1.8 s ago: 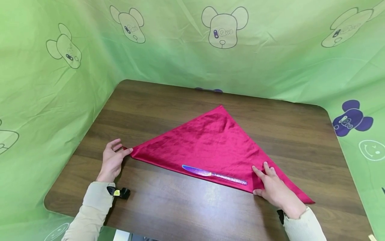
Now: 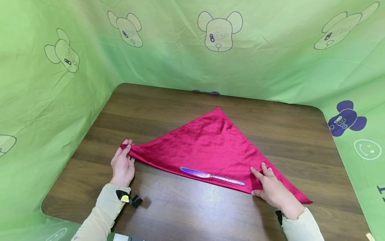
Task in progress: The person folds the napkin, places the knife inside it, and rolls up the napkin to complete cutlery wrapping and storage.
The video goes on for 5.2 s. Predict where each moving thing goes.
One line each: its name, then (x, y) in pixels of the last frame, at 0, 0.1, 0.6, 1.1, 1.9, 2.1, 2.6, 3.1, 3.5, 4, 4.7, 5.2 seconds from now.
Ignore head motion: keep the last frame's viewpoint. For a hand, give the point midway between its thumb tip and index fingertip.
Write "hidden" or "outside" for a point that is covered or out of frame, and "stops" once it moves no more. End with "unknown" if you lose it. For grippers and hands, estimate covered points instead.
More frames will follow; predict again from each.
red satin napkin: (212, 151) (212, 151) (213, 150) (213, 150) (213, 150) (213, 150) (213, 150) (214, 151) (215, 151) (216, 151) (218, 151) (224, 151)
left hand: (131, 142) (132, 141) (132, 136) (139, 130) (155, 124) (160, 123) (171, 124) (187, 127) (196, 130) (207, 135) (220, 142) (229, 147)

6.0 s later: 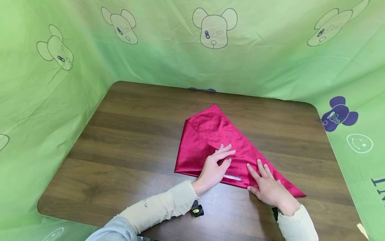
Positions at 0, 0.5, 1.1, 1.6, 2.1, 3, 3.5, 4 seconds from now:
left hand: (238, 156) (242, 160) (244, 166) (245, 171) (247, 176) (246, 174) (228, 177) unknown

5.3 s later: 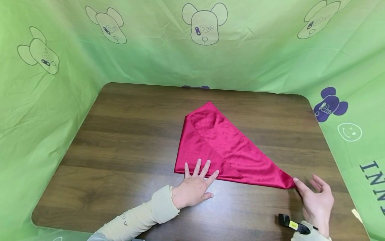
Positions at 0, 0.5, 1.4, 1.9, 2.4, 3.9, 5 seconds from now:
right hand: (309, 177) (301, 176) (301, 169) (312, 169) (313, 168) (294, 149) (261, 143)

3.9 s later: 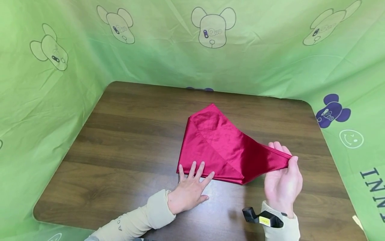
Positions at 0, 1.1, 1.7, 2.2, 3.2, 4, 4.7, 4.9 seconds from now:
right hand: (297, 153) (265, 145) (247, 144) (239, 144) (224, 143) (195, 151) (198, 150) (216, 149)

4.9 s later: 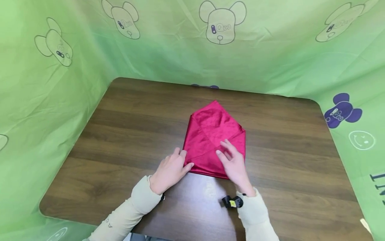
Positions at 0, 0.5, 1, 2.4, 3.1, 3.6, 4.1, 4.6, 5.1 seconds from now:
left hand: (192, 165) (192, 166) (190, 166) (181, 157) (184, 157) (188, 161) (191, 169) (190, 171) (187, 169)
right hand: (222, 148) (246, 172) (246, 172) (242, 178) (241, 177) (240, 174) (236, 176) stops

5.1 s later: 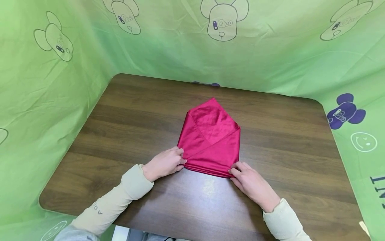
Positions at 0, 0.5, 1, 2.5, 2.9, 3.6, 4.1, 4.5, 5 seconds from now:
left hand: (186, 167) (184, 165) (183, 161) (182, 159) (181, 157) (181, 156) (186, 154) (183, 160) (186, 164)
right hand: (235, 178) (237, 176) (239, 173) (241, 168) (239, 166) (241, 166) (239, 165) (237, 166) (235, 171)

